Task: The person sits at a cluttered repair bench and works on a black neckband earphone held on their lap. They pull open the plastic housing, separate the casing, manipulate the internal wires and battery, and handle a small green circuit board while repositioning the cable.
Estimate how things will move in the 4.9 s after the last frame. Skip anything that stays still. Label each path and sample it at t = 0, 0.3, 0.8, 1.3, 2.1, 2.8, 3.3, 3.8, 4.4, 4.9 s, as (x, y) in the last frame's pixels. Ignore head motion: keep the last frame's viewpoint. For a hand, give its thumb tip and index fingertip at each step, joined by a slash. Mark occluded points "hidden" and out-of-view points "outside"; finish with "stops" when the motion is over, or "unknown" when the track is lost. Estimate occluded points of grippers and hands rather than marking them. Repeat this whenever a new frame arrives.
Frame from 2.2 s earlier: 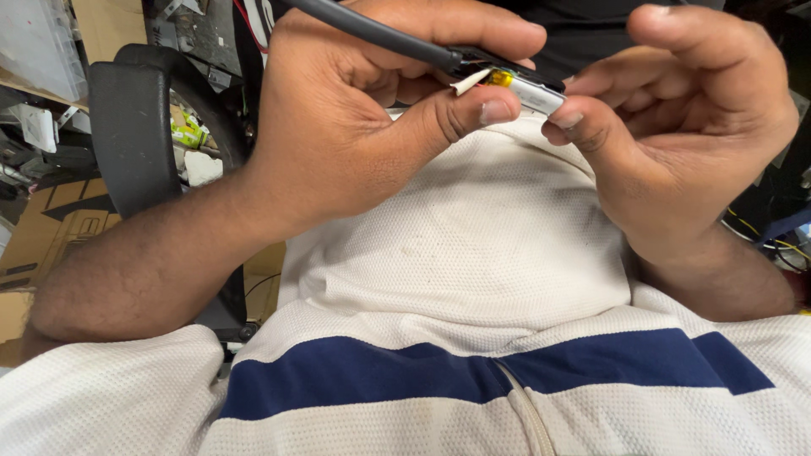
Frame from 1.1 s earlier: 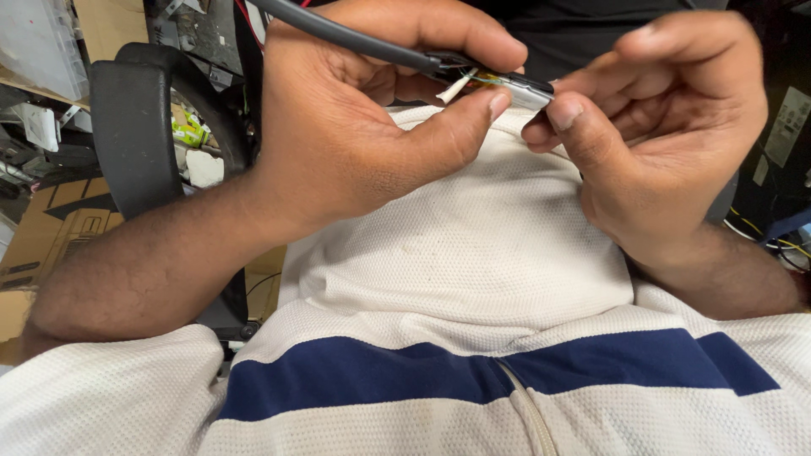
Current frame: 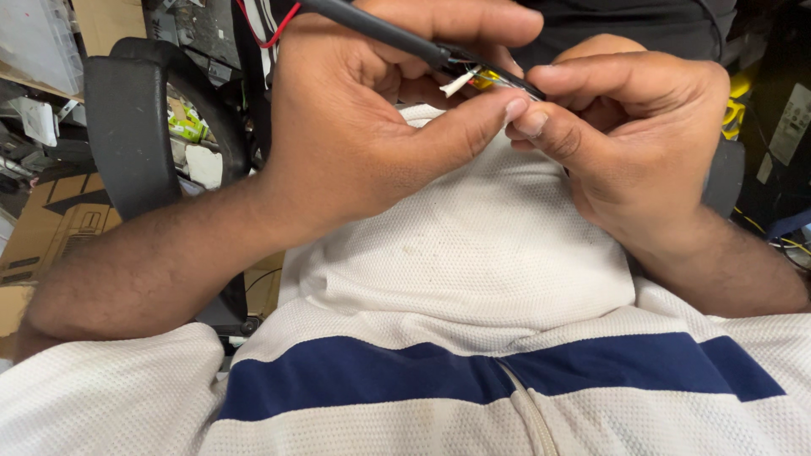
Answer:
black neckband earphone: (431, 53) (430, 49) outside (478, 13) (457, 36) (452, 51) (452, 52) (455, 62) (466, 60) (480, 21)
left hand: (509, 101)/(513, 39) (496, 103)/(507, 27) (483, 49)/(503, 37) (505, 77)/(504, 41) (501, 83)/(515, 44) (496, 87)/(510, 61) (496, 90)/(508, 63) (497, 99)/(508, 73) (514, 111)/(525, 55) (523, 113)/(544, 49)
right hand: (528, 113)/(534, 79) (529, 116)/(531, 83) (569, 88)/(572, 53) (541, 96)/(557, 61) (549, 111)/(567, 80) (553, 116)/(555, 88) (545, 117)/(551, 97) (547, 125)/(549, 98) (552, 112)/(557, 88) (570, 105)/(572, 86)

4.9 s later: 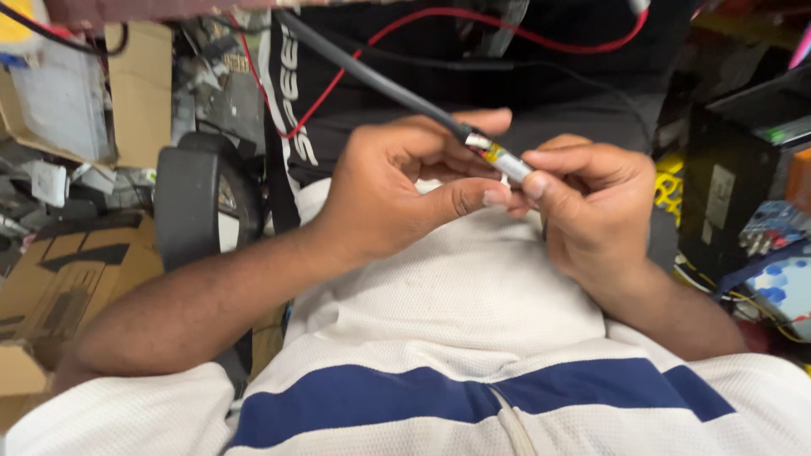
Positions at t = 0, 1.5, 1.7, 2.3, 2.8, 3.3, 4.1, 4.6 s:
black neckband earphone: (452, 127) (396, 97) (396, 96) (406, 107) (399, 116) (401, 114) (396, 109) (417, 106)
black plastic casing cover: hidden hidden hidden (584, 204) (576, 181) (503, 271) (549, 174) (466, 122)
left hand: (487, 189)/(498, 146) (460, 136)/(479, 94) (460, 135)/(478, 114) (470, 148)/(478, 106) (464, 150)/(470, 117) (467, 156)/(468, 121) (338, 111)/(461, 101) (358, 95)/(469, 84)

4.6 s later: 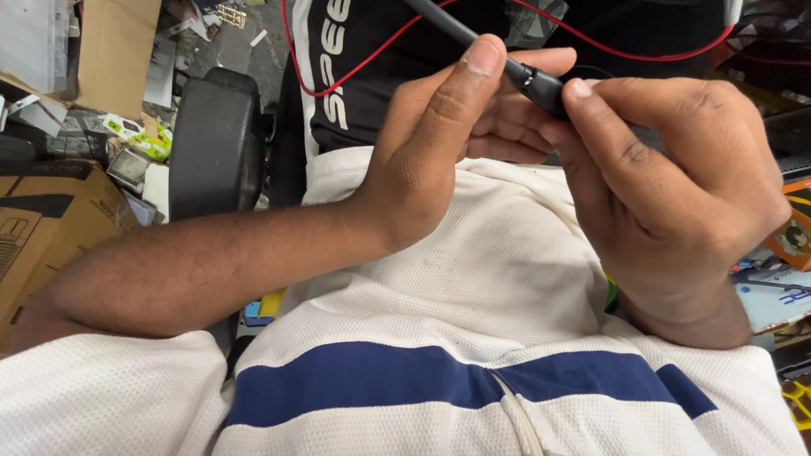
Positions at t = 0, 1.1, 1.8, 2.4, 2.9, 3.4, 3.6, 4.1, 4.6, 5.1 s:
black neckband earphone: (509, 68) (491, 101) (496, 141) (482, 149) (475, 102) (493, 171) (498, 153) (495, 160) (661, 50) (425, 122)
black plastic casing cover: (551, 95) (556, 126) (579, 143) (606, 158) (589, 131) (601, 193) (600, 177) (602, 179) (750, 107) (581, 143)
left hand: (473, 39)/(562, 56) (527, 123)/(545, 114) (558, 172)/(562, 132) (549, 187)/(555, 151) (525, 133)/(536, 108) (544, 218)/(550, 150) (544, 212)/(548, 142) (545, 191)/(545, 156) (484, 186)/(490, 141) (560, 246)/(564, 205)
right hand: (575, 145)/(578, 105) (555, 157)/(585, 123) (537, 156)/(570, 132) (549, 172)/(587, 148) (650, 143)/(599, 122) (528, 211)/(555, 159) (545, 199)/(561, 167) (582, 213)/(545, 181) (673, 121)/(681, 104) (559, 167)/(559, 114)

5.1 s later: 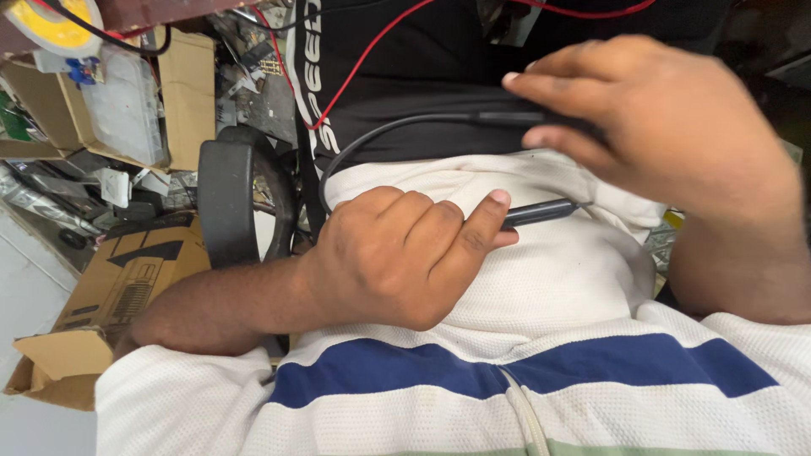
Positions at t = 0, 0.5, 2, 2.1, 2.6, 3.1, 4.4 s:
black neckband earphone: (374, 133) (317, 136) (320, 152) (321, 148) (497, 176) (467, 160) (473, 130)
black plastic casing cover: (526, 119) (491, 99) hidden hidden hidden hidden hidden
black plastic casing cover: (539, 212) (540, 236) (512, 242) (513, 239) (523, 184) (480, 156) (492, 120)
left hand: (516, 228)/(502, 187) (482, 228)/(491, 221) (489, 193)/(459, 225) (491, 198)/(457, 216) (481, 164)/(450, 156) (497, 180)/(448, 141) (468, 139)/(471, 101)
right hand: (534, 144)/(525, 90) (556, 250)/(541, 209) (540, 247)/(530, 219) (534, 248)/(531, 215) (536, 219)/(538, 170) (482, 166)/(499, 140) (492, 120)/(505, 88)

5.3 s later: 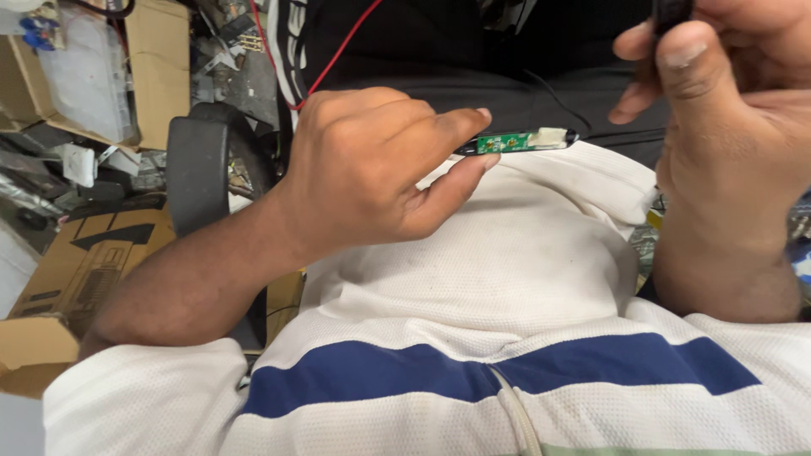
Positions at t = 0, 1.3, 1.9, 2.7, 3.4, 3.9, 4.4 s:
black neckband earphone: (469, 148) (452, 91) (460, 100) (473, 128) (487, 178) (459, 161) (459, 136)
small green circuit board: (509, 142) (493, 76) (483, 91) (497, 121) (523, 181) (498, 158) (492, 127)
left hand: (478, 157)/(478, 120) (472, 109)/(450, 59) (455, 113)/(448, 69) (470, 131)/(464, 76) (481, 170)/(487, 122) (462, 143)/(458, 105) (454, 130)/(439, 88)
right hand: (683, 58)/(687, 34) outside (531, 57)/(527, 58) (544, 118)/(557, 90) (575, 156)/(563, 142) (615, 139)/(604, 103) (567, 137)/(597, 101)

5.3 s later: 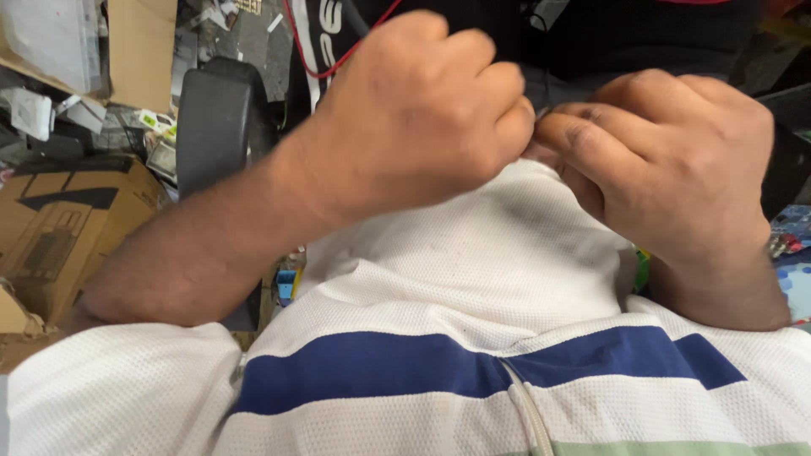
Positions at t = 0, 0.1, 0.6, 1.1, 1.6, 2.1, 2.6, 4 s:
black neckband earphone: (537, 120) (511, 160) (493, 183) (493, 167) (577, 47) (539, 70) (529, 76) (516, 58)
small green circuit board: hidden hidden hidden hidden (589, 121) (556, 135) (545, 140) (557, 91)
left hand: (501, 113)/(486, 113) (492, 151)/(469, 128) (480, 194)/(478, 158) (468, 174)/(457, 145) (571, 111)/(545, 75) (552, 116)/(545, 91) (547, 122)/(523, 98) (556, 101)/(534, 81)
right hand: (529, 132)/(555, 127) (508, 171)/(531, 140) (498, 212)/(525, 181) (501, 176)/(514, 153) (594, 81)/(609, 56) (561, 107)/(575, 82) (554, 105)/(558, 84) (537, 125)/(553, 93)

